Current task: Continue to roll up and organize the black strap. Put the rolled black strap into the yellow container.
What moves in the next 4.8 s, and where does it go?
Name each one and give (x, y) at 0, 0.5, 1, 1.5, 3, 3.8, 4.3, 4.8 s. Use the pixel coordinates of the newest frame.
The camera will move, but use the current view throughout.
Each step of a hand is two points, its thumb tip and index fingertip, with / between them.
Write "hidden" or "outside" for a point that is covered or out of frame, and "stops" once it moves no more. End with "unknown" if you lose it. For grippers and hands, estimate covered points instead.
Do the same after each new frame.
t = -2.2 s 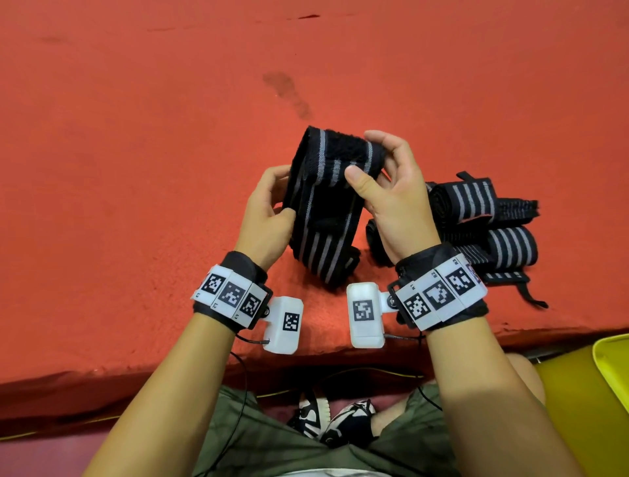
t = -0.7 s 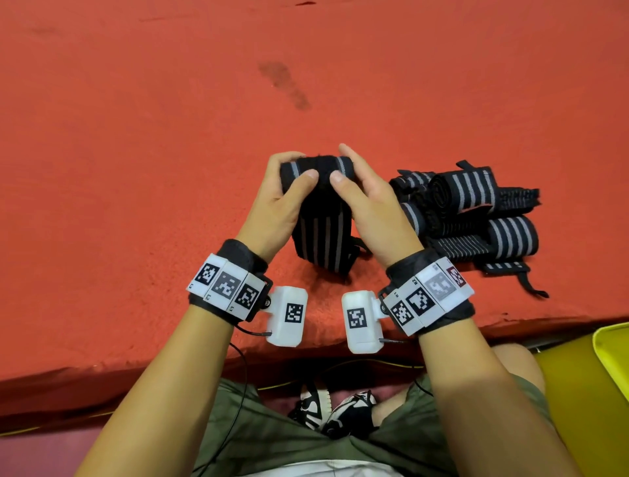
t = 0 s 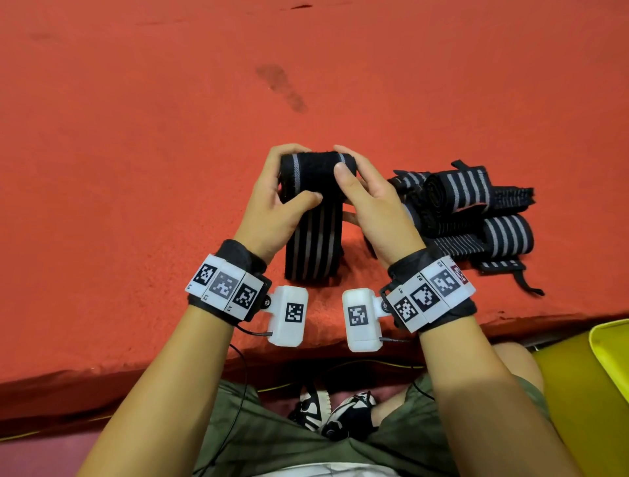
black strap with wide grey stripes: (316, 197) (317, 196) (327, 193) (331, 193) (335, 222) (354, 222) (406, 182) (413, 187)
rolled black strap with wide stripes: (459, 191) (459, 191) (459, 191) (459, 191) (459, 191) (486, 191) (449, 201) (450, 195)
left hand: (316, 196)/(307, 160) (314, 179)/(314, 161) (323, 195)/(309, 168) (321, 186)/(320, 168) (347, 236)/(333, 202) (367, 244)/(355, 201) (427, 205)/(409, 154) (431, 210)/(417, 166)
right hand: (334, 167)/(329, 149) (330, 178)/(335, 148) (339, 198)/(350, 150) (342, 190)/(344, 162) (349, 228)/(343, 207) (435, 196)/(411, 175) (452, 220)/(437, 171) (459, 199)/(449, 186)

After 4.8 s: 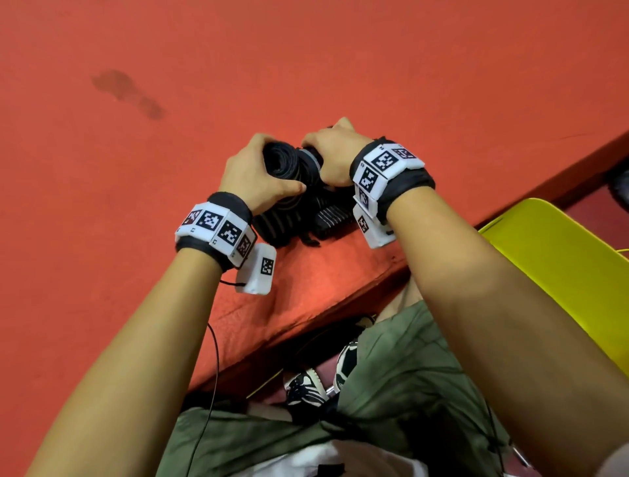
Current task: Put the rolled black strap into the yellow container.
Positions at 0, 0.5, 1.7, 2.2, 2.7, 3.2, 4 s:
black strap with wide grey stripes: (282, 167) (275, 145) (524, 250) (513, 254) (502, 258) stops
rolled black strap with wide stripes: (314, 165) (322, 152) (563, 267) (538, 267) (531, 278) stops
left hand: (300, 186)/(275, 146) (298, 159)/(255, 123) (557, 248)/(528, 234) unknown
right hand: (325, 166)/(315, 155) (320, 172)/(323, 135) (541, 254)/(552, 269) (527, 265)/(554, 268) (534, 260)/(551, 262) (463, 156)/(450, 152) (332, 202)/(326, 180)

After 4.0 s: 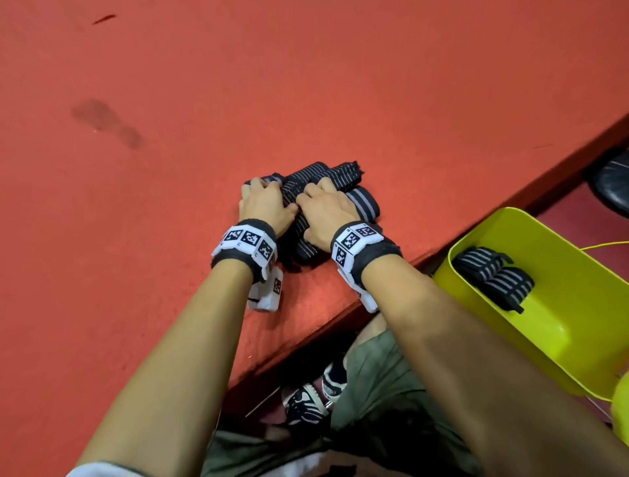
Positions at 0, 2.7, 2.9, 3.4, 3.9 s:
rolled black strap with thin stripes: (343, 176) (343, 176) (343, 176) (339, 185) (322, 189)
rolled black strap with thin stripes: (284, 212) (284, 212) (284, 212) (301, 213) (294, 215)
left hand: (292, 201)/(276, 185) (500, 253)/(492, 252) (493, 208)/(488, 206) (320, 203)/(317, 178) (301, 220)/(299, 199)
right hand: (309, 227)/(302, 206) (498, 254)/(503, 268) (493, 213)/(492, 216) (354, 192)/(343, 174) (323, 202)/(319, 177)

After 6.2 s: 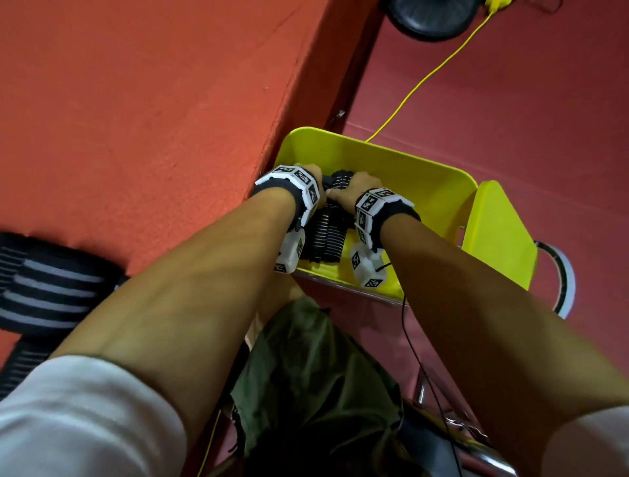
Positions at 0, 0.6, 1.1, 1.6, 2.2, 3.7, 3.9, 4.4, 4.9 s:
rolled black strap with thin stripes: (340, 187) (340, 200) stops
rolled black strap with thin stripes: hidden hidden (31, 353) (31, 353) (13, 314) (294, 216) hidden hidden hidden
rolled black strap with wide stripes: (57, 288) (67, 290) (75, 291) (98, 290) (129, 216) (311, 168) stops
rolled black strap with thin stripes: hidden hidden (14, 272) (14, 272) (14, 272) (14, 272) (14, 272) (6, 278) outside
left hand: (311, 214)/(307, 206) (41, 286)/(45, 263) (74, 344)/(34, 316) (76, 342)/(45, 325) (56, 271)/(24, 265) (264, 223)/(276, 201) (293, 197)/(290, 193) (13, 287)/(8, 286) (5, 415)/outside
right hand: (327, 189)/(349, 193) (61, 267)/(50, 261) (76, 318)/(19, 290) (88, 311)/(67, 278) (120, 280)/(145, 220) (304, 178)/(323, 191) (313, 165)/(317, 178) (4, 268)/(14, 265) (32, 324)/outside

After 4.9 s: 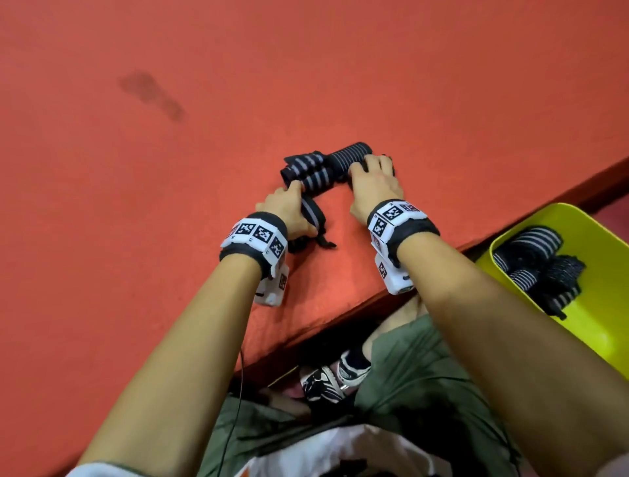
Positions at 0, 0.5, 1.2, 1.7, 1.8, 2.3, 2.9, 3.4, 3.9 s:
rolled black strap with wide stripes: (305, 218) (323, 218) (507, 197) (551, 256) (533, 264) (499, 277) (516, 262) stops
rolled black strap with thin stripes: (366, 175) (365, 187) (550, 220) (568, 277) (561, 276) (561, 269) (562, 263) stops
left hand: (318, 233)/(299, 194) (341, 229)/(314, 199) (538, 199)/(493, 166) (574, 267)/(540, 228) (557, 273)/(530, 232) (495, 278)/(492, 256) (537, 242)/(530, 241) (362, 167)/(363, 158) (319, 194)/(310, 154)
right hand: (362, 202)/(355, 174) (375, 193)/(366, 172) (534, 205)/(539, 221) (543, 277)/(554, 288) (531, 280)/(543, 292) (541, 255)/(558, 270) (570, 229)/(564, 232) (395, 161)/(390, 160) (352, 186)/(339, 152)

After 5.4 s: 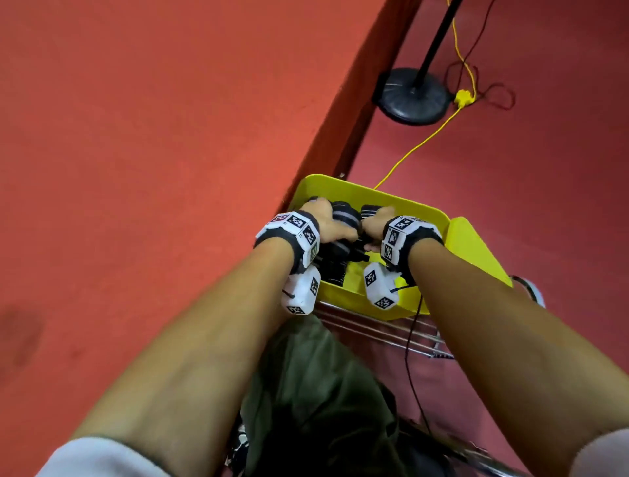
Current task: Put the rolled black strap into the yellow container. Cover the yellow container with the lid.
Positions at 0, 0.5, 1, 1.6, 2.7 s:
rolled black strap with wide stripes: (343, 220) (357, 249) (369, 275) hidden hidden
rolled black strap with thin stripes: (371, 220) hidden hidden (403, 243) hidden
yellow plastic lid: (476, 252) (476, 252) (476, 252) (479, 279) (372, 233)

